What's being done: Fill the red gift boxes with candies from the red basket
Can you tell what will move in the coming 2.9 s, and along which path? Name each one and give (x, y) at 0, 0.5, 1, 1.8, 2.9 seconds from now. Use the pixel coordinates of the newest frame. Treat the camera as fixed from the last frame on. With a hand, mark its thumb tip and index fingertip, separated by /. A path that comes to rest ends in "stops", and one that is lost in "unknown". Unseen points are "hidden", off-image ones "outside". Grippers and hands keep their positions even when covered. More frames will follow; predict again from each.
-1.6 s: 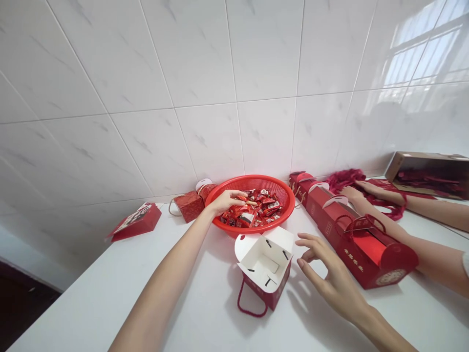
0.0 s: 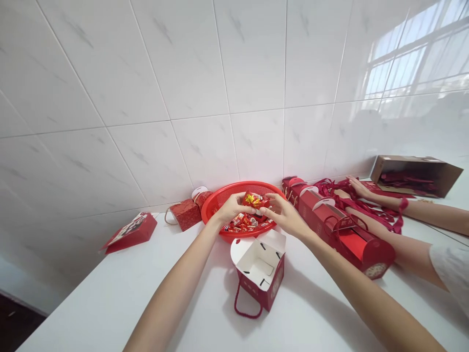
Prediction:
bunch of red and yellow candy packets: (254, 201) (253, 194) (252, 194) (268, 185) (266, 187)
left hand: (257, 211)/(257, 201) (252, 188)/(250, 196) (246, 191)/(243, 194) (250, 217)/(253, 207) (246, 210)/(253, 209)
right hand: (262, 209)/(263, 200) (254, 196)/(257, 195) (250, 196)/(254, 198) (266, 185)/(269, 185) (266, 187)/(266, 186)

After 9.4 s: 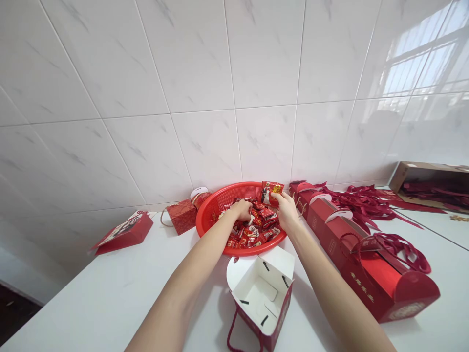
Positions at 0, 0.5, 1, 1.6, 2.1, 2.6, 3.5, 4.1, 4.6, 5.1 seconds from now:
left hand: (252, 215)/(249, 213) (250, 212)/(252, 208) (252, 201)/(253, 200) (256, 202)/(255, 203) (261, 216)/(261, 220) (265, 227)/(262, 221) (265, 223)/(261, 220) (258, 215)/(255, 211) (255, 205)/(253, 202) (255, 194)/(246, 197)

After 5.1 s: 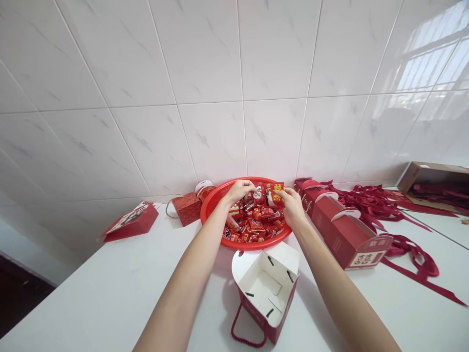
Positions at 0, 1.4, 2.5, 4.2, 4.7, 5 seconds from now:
left hand: (261, 189)/(252, 192) (255, 199)/(267, 185) (265, 195)/(267, 185) unknown
right hand: (274, 190)/(278, 189) (266, 196)/(273, 190) (266, 194)/(273, 188) (272, 191)/(279, 186) stops

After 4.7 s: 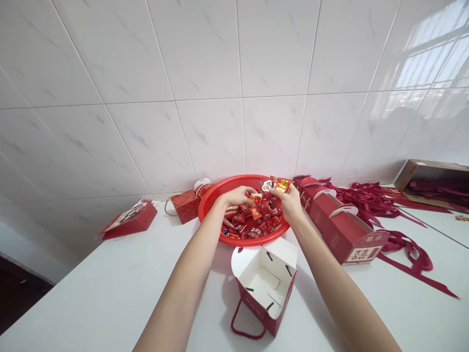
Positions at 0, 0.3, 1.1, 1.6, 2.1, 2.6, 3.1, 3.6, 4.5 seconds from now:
bunch of red and yellow candy packets: (278, 186) (278, 185) (277, 187) (277, 186) (275, 188) (271, 190) (268, 191) (264, 195) (273, 189)
left hand: (254, 207)/(258, 198) (253, 201)/(257, 187) (246, 246)/(239, 231) (252, 220)/(254, 208) (249, 201)/(251, 191) (261, 198)/(251, 196) (258, 195)/(255, 191) (262, 205)/(256, 198) (248, 237)/(256, 232)
right hand: (270, 188)/(278, 183) (270, 188)/(277, 183) (270, 189)/(277, 184) (269, 189)/(277, 184) (267, 191)/(273, 184) (261, 196)/(267, 186) (260, 193)/(262, 187) (255, 196)/(260, 193) (267, 185)/(271, 185)

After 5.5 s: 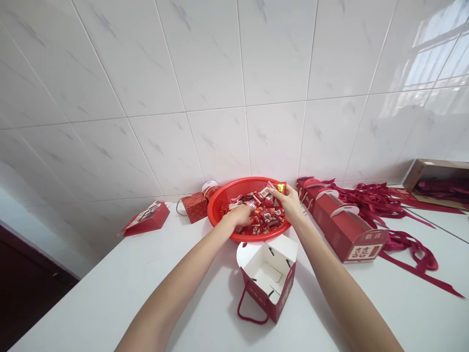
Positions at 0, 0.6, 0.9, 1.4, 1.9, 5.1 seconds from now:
red gift box with white interior and cord handle: (267, 278) (267, 278) (267, 278) (267, 278) (271, 284) (278, 302)
bunch of red and yellow candy packets: (275, 190) (275, 191) (275, 189) (278, 218) (272, 235) hidden
left hand: (245, 225)/(254, 219) (252, 226)/(252, 225) (258, 228)/(256, 223) (258, 221)/(257, 224) (241, 295)/(251, 265) (275, 309)/(282, 296)
right hand: (268, 187)/(272, 187) (269, 187)/(272, 187) (269, 187)/(272, 185) (261, 235)/(272, 221) (255, 232)/(273, 232) (262, 300)/(274, 276)

